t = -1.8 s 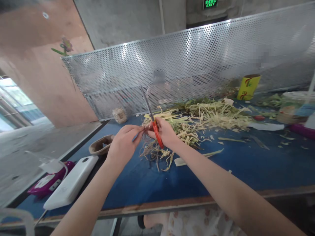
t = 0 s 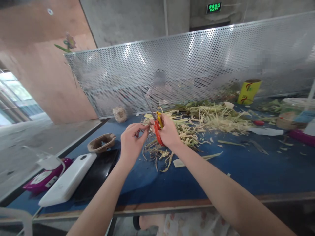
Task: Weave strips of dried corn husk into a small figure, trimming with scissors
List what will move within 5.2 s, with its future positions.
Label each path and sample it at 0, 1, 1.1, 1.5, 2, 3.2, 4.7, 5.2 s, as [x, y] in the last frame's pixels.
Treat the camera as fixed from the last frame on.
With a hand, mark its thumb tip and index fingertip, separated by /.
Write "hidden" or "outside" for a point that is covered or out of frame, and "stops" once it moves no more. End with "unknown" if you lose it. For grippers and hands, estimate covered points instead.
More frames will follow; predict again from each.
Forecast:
scissors with red and yellow handles: [156, 119] [153, 121] [158, 118] [153, 124] [152, 124] [162, 114] [163, 114] [165, 112]
left hand: [146, 130]/[147, 130] [140, 129]/[139, 129] [140, 130]/[139, 129] [146, 131]/[145, 131] [143, 129]/[135, 124] [141, 127]/[135, 124] [119, 123]/[122, 128] [141, 130]/[143, 127]
right hand: [152, 126]/[155, 124] [153, 130]/[155, 125] [155, 129]/[156, 125] [150, 131]/[153, 125] [148, 133]/[153, 126] [150, 122]/[158, 123] [151, 127]/[160, 122] [156, 125]/[162, 121]

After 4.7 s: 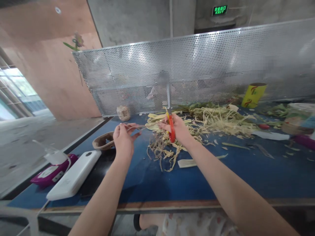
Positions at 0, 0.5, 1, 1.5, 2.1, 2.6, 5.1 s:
scissors with red and yellow handles: [170, 114] [171, 112] [192, 102] [184, 96] [159, 120] [162, 120] hidden
long tangled brown twine: [156, 143] [157, 144] [146, 149] [152, 149] [153, 150] [153, 151] [156, 119]
left hand: [125, 122]/[128, 126] [147, 129]/[149, 126] [137, 123]/[138, 121] [148, 129]/[146, 117] [150, 130]/[147, 119] [153, 133]/[149, 118] [118, 138]/[117, 134]
right hand: [157, 126]/[166, 122] [163, 125]/[168, 121] [185, 109]/[188, 104] [178, 114]/[179, 104] [152, 138]/[158, 127] [156, 133]/[160, 126] unknown

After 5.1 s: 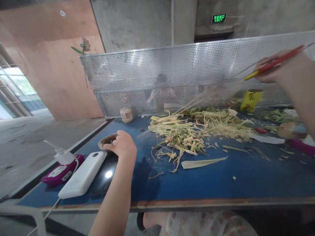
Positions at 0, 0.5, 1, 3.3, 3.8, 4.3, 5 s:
scissors with red and yellow handles: hidden hidden hidden [160, 102] [157, 100] [154, 112] [186, 117]
long tangled brown twine: [160, 122] [144, 142] [159, 112] [137, 127] [138, 129] [143, 135] [145, 129]
left hand: [125, 139]/[123, 135] [126, 134]/[121, 130] [160, 101]/[150, 95] [119, 112]/[117, 109] [125, 120]/[124, 110] [139, 131]/[138, 129] [144, 132]/[145, 128]

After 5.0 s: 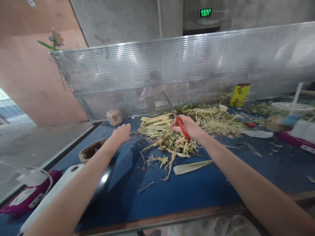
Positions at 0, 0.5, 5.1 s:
scissors with red and yellow handles: [177, 118] [184, 120] [228, 148]
left hand: [134, 136]/[134, 131] [149, 141]/[152, 143] [152, 151]/[153, 145]
right hand: [174, 129]/[175, 125] [179, 131]/[181, 128] [231, 149]/[233, 146]

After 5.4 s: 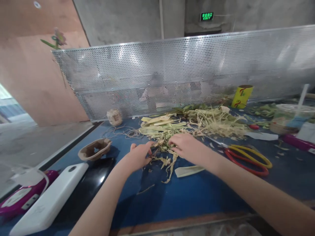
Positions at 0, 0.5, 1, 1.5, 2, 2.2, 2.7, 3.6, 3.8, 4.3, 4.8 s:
small bunch of twine scraps: hidden [146, 157] [153, 156] [150, 162] [148, 165] [149, 165] [131, 167] [148, 165] [150, 164] [152, 154] [160, 147]
left hand: [149, 157]/[156, 145] [151, 144]/[149, 133] [156, 146]/[154, 136] [148, 158]/[150, 146] [147, 163]/[152, 148] [146, 161]/[147, 143] [142, 159]/[141, 149] [155, 162]/[156, 149] [154, 160]/[155, 146] [157, 145]/[153, 135] [162, 145]/[158, 132]
right hand: [172, 147]/[171, 148] [166, 151]/[167, 151] [158, 152]/[158, 150] [156, 165]/[156, 162] [151, 160]/[150, 152] [155, 157]/[155, 159] [163, 146]/[163, 153] [152, 155]/[149, 153] [154, 150]/[154, 151] [156, 149]/[156, 152] [159, 144]/[160, 146]

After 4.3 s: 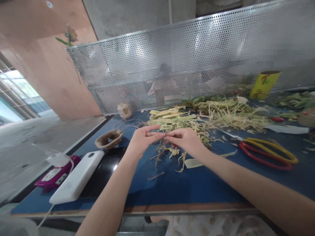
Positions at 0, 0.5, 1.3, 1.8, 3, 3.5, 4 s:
short piece of brown twine: [157, 176] [157, 176] [157, 176] [157, 176] [162, 174] [152, 150] [152, 156]
small bunch of twine scraps: [161, 144] [168, 137] [161, 152] [159, 153] [160, 174] [150, 151] [151, 156]
knotted corn husk figure: [175, 153] [175, 153] [175, 153] [175, 153] [175, 153] [177, 150] [178, 147]
left hand: [166, 134]/[161, 126] [170, 135]/[167, 123] [158, 157]/[155, 156] [155, 155]/[157, 155] [154, 175]/[159, 175] [145, 154]/[149, 154] [167, 138]/[166, 128]
right hand: [165, 139]/[165, 142] [168, 134]/[168, 137] [169, 155]/[170, 152] [167, 154]/[168, 156] [179, 136]/[178, 142] [178, 141]/[177, 144] [178, 133]/[176, 137]

